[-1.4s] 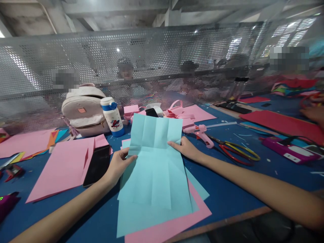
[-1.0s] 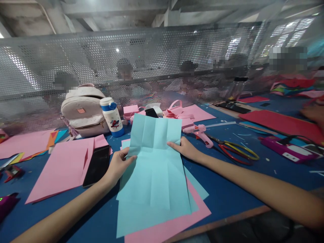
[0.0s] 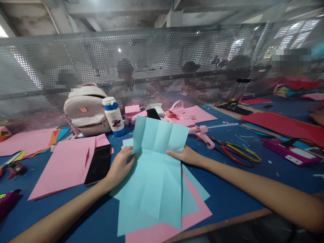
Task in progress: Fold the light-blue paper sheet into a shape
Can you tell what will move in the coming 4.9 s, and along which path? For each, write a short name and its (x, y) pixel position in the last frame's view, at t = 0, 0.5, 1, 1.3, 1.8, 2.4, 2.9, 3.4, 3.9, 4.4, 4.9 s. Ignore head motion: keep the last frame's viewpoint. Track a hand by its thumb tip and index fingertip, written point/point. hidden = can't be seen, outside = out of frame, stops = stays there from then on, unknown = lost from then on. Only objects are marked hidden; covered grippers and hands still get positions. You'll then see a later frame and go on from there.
creased light-blue paper sheet: (154, 165) (154, 165) (155, 167) (155, 167) (156, 168) (159, 171) (161, 176) (161, 177) (158, 166) (143, 143) (140, 141)
left hand: (135, 155)/(140, 157) (135, 153)/(134, 151) (135, 154)/(132, 156) (135, 154)/(132, 156) (139, 157)/(142, 155) (143, 156)/(145, 156) (146, 162)/(141, 155) (145, 158)/(138, 168) (137, 150)/(133, 163) (134, 148)/(135, 156) (133, 148)/(134, 153)
right hand: (167, 152)/(164, 146) (167, 153)/(163, 146) (167, 153)/(163, 146) (167, 154)/(163, 147) (167, 153)/(163, 145) (166, 154)/(162, 147) (165, 156)/(161, 148) (165, 156)/(160, 147) (170, 141)/(167, 131) (151, 169)/(151, 158) (149, 153)/(149, 156)

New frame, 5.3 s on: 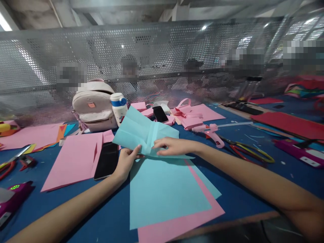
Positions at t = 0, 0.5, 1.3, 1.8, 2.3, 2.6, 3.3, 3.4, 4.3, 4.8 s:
creased light-blue paper sheet: (150, 138) (151, 136) (151, 135) (154, 149) (153, 156) (153, 157) (152, 148) stops
left hand: (143, 145)/(143, 155) (145, 146)/(145, 154) (145, 147)/(144, 153) (141, 145)/(137, 155) (146, 149)/(145, 144) (145, 148)/(138, 155) (143, 148)/(139, 155) (143, 148)/(139, 155) (145, 148)/(145, 139) (143, 146)/(143, 149)
right hand: (157, 154)/(153, 158) (157, 151)/(154, 153) (155, 159)/(151, 153) (155, 152)/(150, 149) (159, 155)/(152, 153) (159, 151)/(153, 149) (156, 161)/(148, 156) (154, 160)/(149, 158) (152, 148)/(150, 150) (153, 152)/(159, 153)

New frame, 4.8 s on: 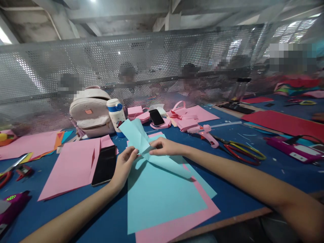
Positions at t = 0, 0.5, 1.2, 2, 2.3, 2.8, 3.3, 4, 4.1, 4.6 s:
left hand: (139, 149)/(140, 152) (144, 151)/(139, 160) (145, 156)/(143, 158) (143, 158)/(147, 156) (141, 160)/(149, 154) (142, 161)/(148, 159) (143, 163)/(148, 161) (145, 161)/(145, 157) (145, 161)/(145, 155) (144, 158)/(145, 151)
right hand: (149, 154)/(155, 156) (150, 157)/(159, 157) (147, 157)/(149, 157) (146, 159)/(149, 160) (147, 160)/(149, 160) (149, 162)/(155, 161) (149, 163)/(157, 161) (147, 159)/(154, 159) (147, 159)/(155, 158) (147, 157)/(158, 156)

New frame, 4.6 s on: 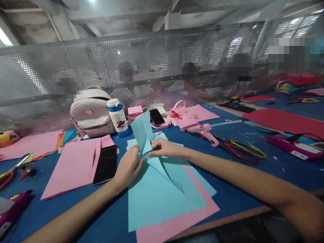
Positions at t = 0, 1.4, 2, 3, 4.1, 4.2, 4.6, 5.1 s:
creased light-blue paper sheet: (150, 153) (142, 144) (141, 142) (142, 139) (147, 142) (147, 142) (149, 143) (150, 148)
left hand: (144, 158)/(146, 150) (144, 156)/(140, 164) (145, 154)/(144, 160) (145, 156)/(146, 159) (144, 155)/(147, 146) (144, 155)/(142, 137) (135, 146)/(125, 131) (138, 152)/(134, 143)
right hand: (147, 156)/(158, 155) (148, 151)/(145, 152) (147, 152)/(146, 152) (147, 150)/(144, 149) (150, 147)/(151, 146) (151, 148)/(152, 147) (158, 138)/(167, 136) (164, 167)/(167, 166)

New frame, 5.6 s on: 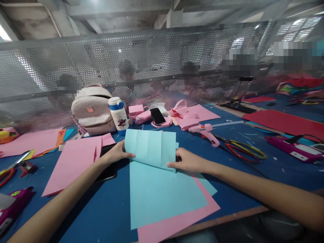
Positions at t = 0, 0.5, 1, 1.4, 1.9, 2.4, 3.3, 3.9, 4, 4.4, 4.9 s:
creased light-blue paper sheet: (151, 149) (147, 142) (139, 138) (135, 139) (139, 138) (145, 147) (158, 150) (158, 153) (158, 152) (154, 148) (152, 146)
left hand: (137, 155)/(136, 141) (153, 165)/(144, 134) (146, 155)/(134, 130) (143, 151)/(127, 131) (141, 151)/(139, 132) (144, 154)/(154, 146) (137, 156)/(149, 149) (159, 170)/(160, 145) (157, 168)/(157, 143) (154, 163)/(150, 140) (153, 162)/(149, 139)
right hand: (166, 165)/(175, 166) (157, 156)/(170, 157) (145, 162)/(142, 155) (143, 150)/(145, 153) (145, 162)/(141, 158) (152, 160)/(152, 151) (184, 161)/(183, 160) (166, 141)/(163, 138) (167, 135)/(162, 136) (168, 174)/(162, 165) (162, 163)/(159, 162)

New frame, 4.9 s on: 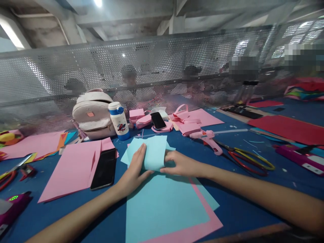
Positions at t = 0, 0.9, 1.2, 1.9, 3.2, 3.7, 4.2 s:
creased light-blue paper sheet: (150, 153) (147, 154) (147, 154) (146, 155) (150, 162) (146, 155) (141, 158)
left hand: (151, 170)/(147, 145) (153, 172)/(145, 144) (153, 172)/(145, 144) (153, 171)/(145, 144) (155, 182)/(153, 150) (146, 167)/(146, 144) (148, 169)/(144, 150)
right hand: (159, 172)/(157, 170) (154, 171)/(154, 172) (150, 171)/(151, 172) (149, 174)/(157, 174) (151, 187)/(139, 166) (148, 168)/(147, 169) (141, 165)/(136, 166)

